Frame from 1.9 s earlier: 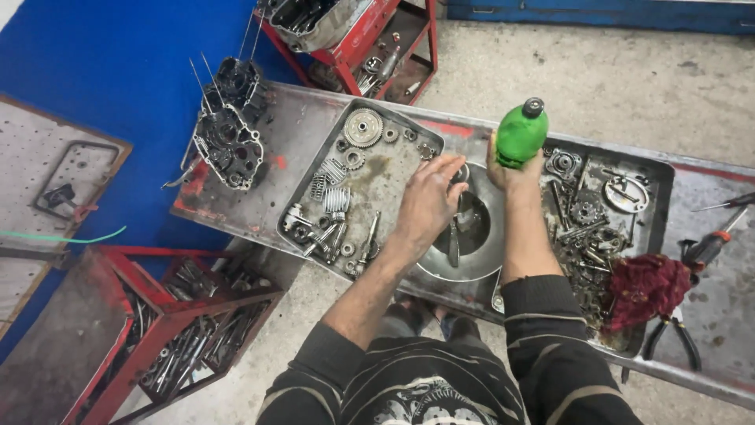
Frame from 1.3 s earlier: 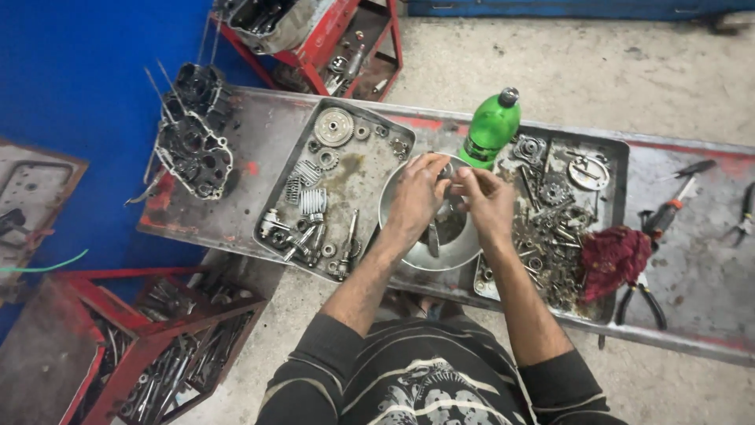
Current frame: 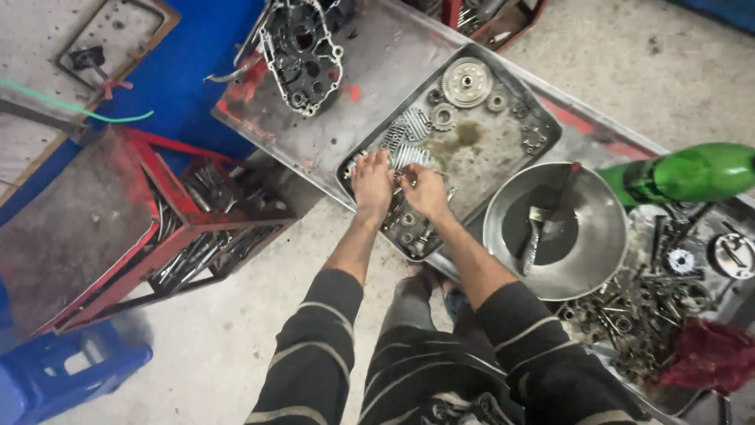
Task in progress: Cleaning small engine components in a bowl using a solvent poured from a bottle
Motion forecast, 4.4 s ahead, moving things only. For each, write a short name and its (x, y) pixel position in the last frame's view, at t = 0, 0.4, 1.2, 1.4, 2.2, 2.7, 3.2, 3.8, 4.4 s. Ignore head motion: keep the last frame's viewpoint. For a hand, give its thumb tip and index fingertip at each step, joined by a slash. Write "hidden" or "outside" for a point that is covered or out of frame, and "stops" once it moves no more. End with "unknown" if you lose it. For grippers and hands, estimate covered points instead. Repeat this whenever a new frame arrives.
paintbrush with dark red handle: (564, 195) (564, 195) (564, 195) (564, 195) (569, 189) (569, 236) (576, 235) (578, 235) (567, 221)
small metal ring-shaped part: hidden hidden hidden hidden (574, 226) (539, 224) (540, 224) (545, 224) (531, 221)
left hand: (393, 173)/(388, 155) (434, 171)/(444, 156) (642, 337)/(649, 326) (648, 340)/(657, 329) (577, 230)/(582, 215) (542, 227)/(547, 218) (543, 230)/(546, 215) (554, 217)/(550, 211) (532, 215)/(530, 210)
right hand: (403, 178)/(405, 173) (444, 172)/(445, 167) (659, 342)/(679, 336) (660, 345)/(681, 342) (596, 212)/(609, 208) (577, 244)/(589, 224) (598, 246)/(606, 232) (585, 233)/(598, 219) (594, 243)/(602, 231)

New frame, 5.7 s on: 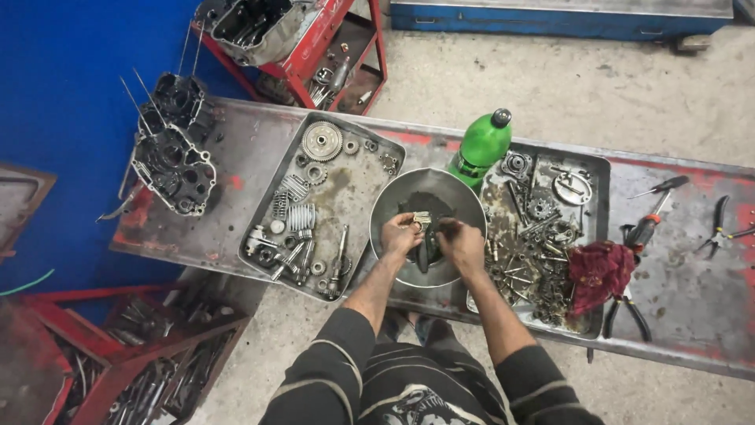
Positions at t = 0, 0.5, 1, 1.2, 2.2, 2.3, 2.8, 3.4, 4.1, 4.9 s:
green plastic bottle: (481, 148) (481, 148) (481, 148) (481, 148) (481, 148) (481, 148) (481, 148) (481, 148) (519, 137) (542, 203)
paintbrush with dark red handle: (446, 224) (454, 225) (450, 220) (446, 228) (444, 227) (447, 228) (449, 228) (456, 258) stops
left hand: (420, 224)/(414, 215) (422, 218)/(420, 208) (420, 219)/(417, 211) (423, 219)/(414, 209) (417, 213)/(411, 206) (418, 220)/(413, 210) (414, 231)/(418, 209) (418, 239)/(418, 226) (427, 229)/(427, 211) (430, 234)/(424, 231)
right hand: (438, 234)/(445, 225) (432, 221)/(439, 206) (445, 221)/(447, 212) (447, 229)/(443, 220) (437, 230)/(441, 218) (453, 230)/(450, 215) (427, 230)/(430, 218) (454, 182)/(455, 170) (475, 183)/(511, 140) (486, 224)/(534, 196)

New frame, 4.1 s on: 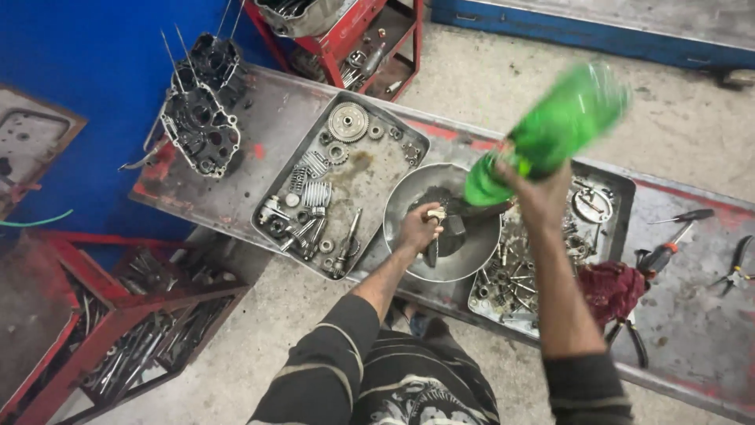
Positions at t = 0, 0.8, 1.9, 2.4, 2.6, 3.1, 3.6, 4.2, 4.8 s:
green plastic bottle: (545, 136) (558, 201) (550, 202) (552, 199) (554, 195) (553, 191) (556, 167) (497, 144) (505, 141)
small metal ring-shaped part: (434, 217) (433, 224) (429, 219) (432, 221) (431, 217) (429, 216) (448, 196) (449, 186) (459, 183)
left hand: (436, 221)/(439, 203) (439, 226)/(433, 222) (435, 230)/(427, 213) (434, 225)/(429, 221) (435, 223)/(431, 200) (433, 222)/(425, 209) (450, 203)/(453, 192) (450, 195)/(455, 186) (456, 193)/(465, 185)
right hand: (494, 176)/(536, 138) (499, 217)/(551, 195) (494, 222)/(545, 196) (498, 220)/(550, 194) (500, 219)/(554, 194) (501, 212)/(557, 186) (570, 162)/(565, 165) (520, 141)/(493, 143) (525, 152)/(483, 153)

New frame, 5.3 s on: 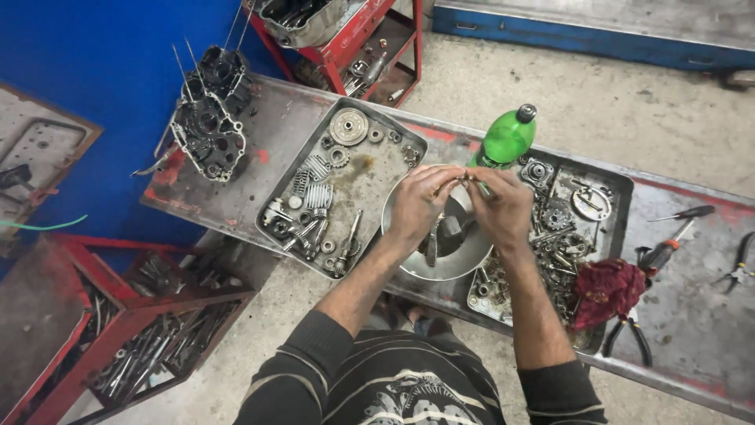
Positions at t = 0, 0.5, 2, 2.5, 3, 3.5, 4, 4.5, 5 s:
small metal ring-shaped part: (465, 176) (455, 190) hidden hidden hidden hidden hidden hidden hidden
small dark metal pin-like part: hidden hidden hidden hidden (533, 271) (462, 223) (421, 224) (426, 226) (428, 224)
left hand: (456, 183)/(465, 176) (451, 205)/(461, 185) (518, 292)/(524, 289) (526, 271)/(538, 262) (530, 268)/(533, 265) (471, 232)/(469, 222) (428, 232)/(428, 222) (434, 234)/(437, 224) (432, 231)/(430, 219)
right hand: (470, 182)/(469, 175) (458, 197)/(457, 194) (530, 296)/(531, 289) (518, 297)/(517, 293) (540, 289)/(549, 282) (507, 217)/(517, 209) (446, 229)/(447, 217) (438, 213)/(447, 218) (454, 220)/(462, 216)

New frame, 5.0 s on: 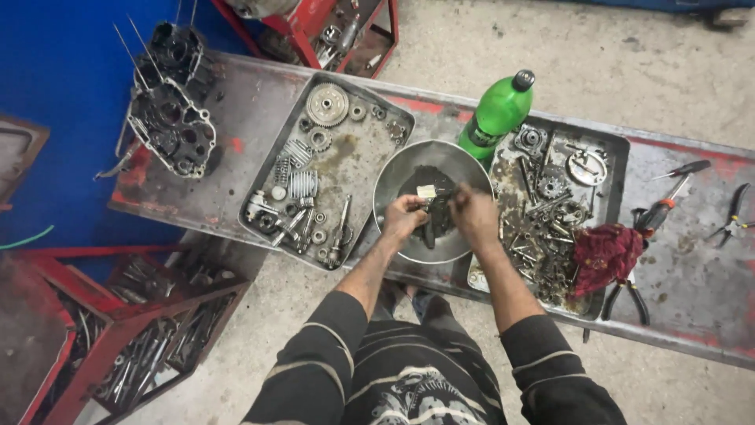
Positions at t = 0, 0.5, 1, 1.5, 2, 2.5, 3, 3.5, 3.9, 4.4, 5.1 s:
paintbrush with dark red handle: (451, 195) (451, 207) (456, 204) (450, 207) (449, 202) (463, 197) (470, 188) (481, 178) (470, 179) (478, 182) (467, 186)
small dark metal pin-like part: (422, 207) (420, 211) (421, 208) (424, 206) (418, 199) (431, 196) (445, 201) (447, 194) (428, 191) (423, 199) (423, 198)
left hand: (427, 214)/(425, 201) (432, 228)/(426, 202) (433, 221)/(427, 195) (419, 215)/(422, 196) (414, 215)/(424, 183) (431, 197)/(435, 187) (447, 210)/(448, 191) (447, 205)/(450, 204) (425, 204)/(428, 204) (425, 205)/(426, 194) (423, 196)/(422, 184)
right hand: (450, 203)/(458, 197) (438, 217)/(442, 200) (446, 211)/(452, 201) (446, 213)/(453, 215) (440, 216)/(437, 201) (456, 204)/(459, 192) (463, 187)/(474, 181) (474, 175)/(478, 185) (471, 178)/(477, 178) (481, 181)/(483, 187) (461, 184)/(461, 200)

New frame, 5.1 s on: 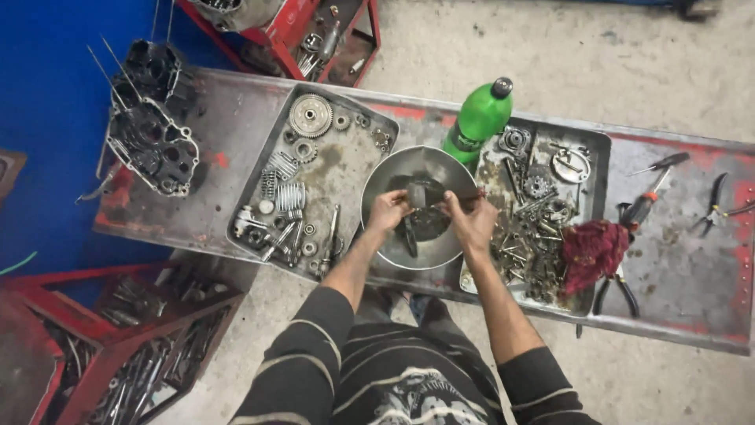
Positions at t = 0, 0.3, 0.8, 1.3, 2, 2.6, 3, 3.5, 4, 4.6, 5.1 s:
green plastic bottle: (479, 120) (479, 120) (479, 120) (475, 111) (520, 168) (535, 180) (548, 183) (552, 184) (557, 181) (506, 143) (464, 121)
paintbrush with dark red handle: (446, 197) (446, 197) (441, 212) (441, 204) stops
small dark metal pin-like part: (408, 205) (410, 208) (405, 204) (402, 211) (408, 215) (407, 218) (411, 219) (414, 219) (413, 222) (411, 186) (421, 181)
left hand: (408, 203)/(407, 191) (412, 207)/(412, 197) (403, 205)/(403, 195) (402, 207)/(402, 208) (402, 202)/(410, 208) (400, 206)/(414, 211) (404, 209)/(415, 214) (423, 232)/(422, 206) (416, 233)/(419, 205) (420, 199)/(426, 184) (417, 192)/(433, 181)
right hand: (443, 192)/(444, 208) (450, 194)/(452, 205) (465, 192)/(459, 214) (494, 103)/(456, 110) (475, 203)/(509, 181) (481, 206)/(521, 183) (498, 219)/(539, 202) (495, 208)/(544, 186) (500, 194)/(545, 178) (528, 129)/(506, 131) (488, 118)/(460, 122)

